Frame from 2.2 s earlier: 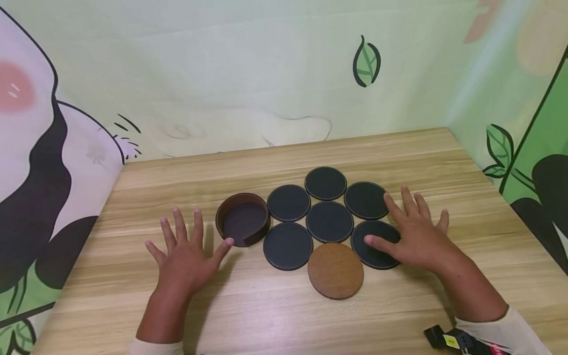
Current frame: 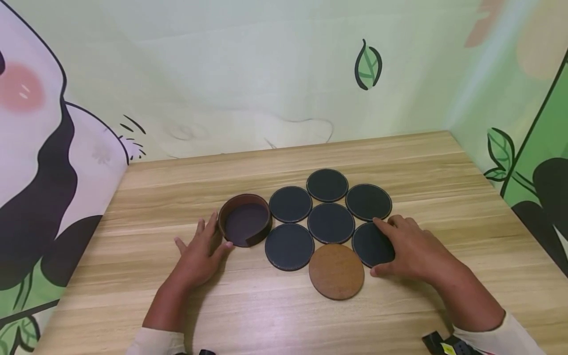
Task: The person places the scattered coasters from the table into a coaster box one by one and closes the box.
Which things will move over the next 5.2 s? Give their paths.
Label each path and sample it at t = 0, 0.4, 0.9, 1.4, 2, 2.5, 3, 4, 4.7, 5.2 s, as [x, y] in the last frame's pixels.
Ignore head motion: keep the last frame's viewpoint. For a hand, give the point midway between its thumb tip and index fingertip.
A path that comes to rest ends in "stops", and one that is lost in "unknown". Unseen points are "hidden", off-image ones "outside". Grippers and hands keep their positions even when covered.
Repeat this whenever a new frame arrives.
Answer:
black round coaster: [377, 245] [377, 245] [378, 245] [382, 246] [378, 239] [360, 231] [323, 219] [262, 202] [243, 215] [241, 216]
right hand: [361, 241] [362, 243] [361, 244] [364, 242] [359, 235] [344, 228] [314, 216] [257, 202] [240, 215] [237, 215]

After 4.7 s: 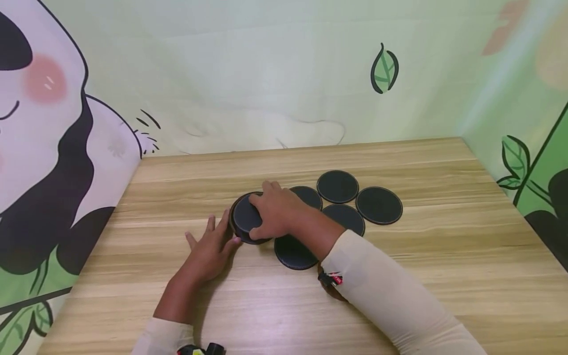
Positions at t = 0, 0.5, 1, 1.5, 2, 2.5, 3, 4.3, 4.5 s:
right hand: [251, 212] [248, 213] [248, 214] [252, 211] [274, 208] [308, 205] [332, 199] [362, 206] [361, 205]

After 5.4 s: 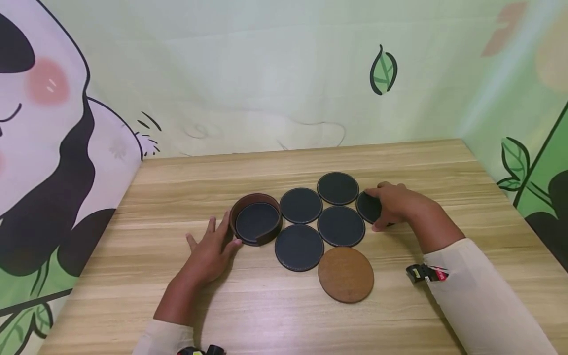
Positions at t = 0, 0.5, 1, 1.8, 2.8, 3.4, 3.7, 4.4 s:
black round coaster: [378, 206] [378, 208] [378, 203] [362, 194] [312, 192] [284, 198] [273, 202] [259, 211]
right hand: [359, 207] [359, 207] [361, 201] [346, 194] [301, 193] [276, 200] [266, 203] [252, 210]

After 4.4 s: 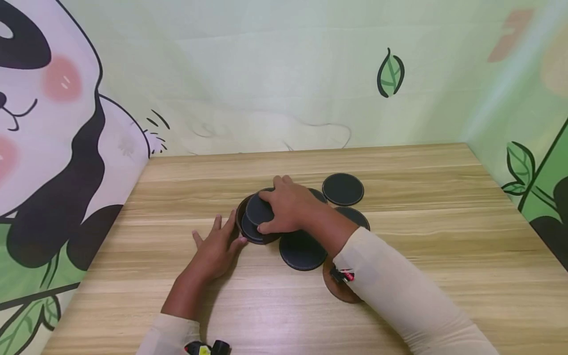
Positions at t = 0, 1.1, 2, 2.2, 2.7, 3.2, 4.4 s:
black round coaster: [266, 209] [259, 217] stops
right hand: [258, 208] [253, 211] [275, 189] [281, 185] [301, 178] [315, 180] [324, 188]

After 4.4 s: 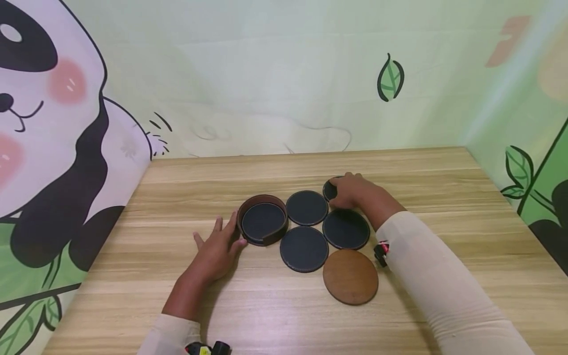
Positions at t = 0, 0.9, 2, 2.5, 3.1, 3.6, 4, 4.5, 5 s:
black round coaster: [342, 191] [342, 189] [314, 185] [295, 194] [273, 204] [263, 213] [260, 216] stops
right hand: [324, 190] [323, 186] [299, 184] [281, 193] [262, 203] [254, 210] [251, 212] [249, 211] [260, 207]

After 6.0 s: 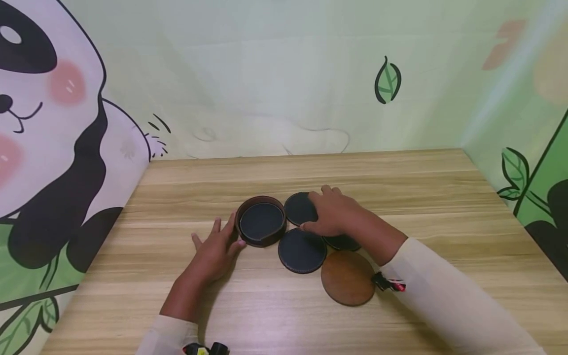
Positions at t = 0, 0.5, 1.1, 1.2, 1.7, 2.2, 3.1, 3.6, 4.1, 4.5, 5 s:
black round coaster: [343, 240] [343, 240] [343, 240] [343, 240] [343, 230] [344, 229] [344, 229] [345, 227] [344, 224] [338, 219] [325, 211]
right hand: [301, 208] [314, 219] [320, 224] [321, 224] [322, 228] [322, 228] [324, 226] [324, 224] [325, 218] [318, 214] [308, 206]

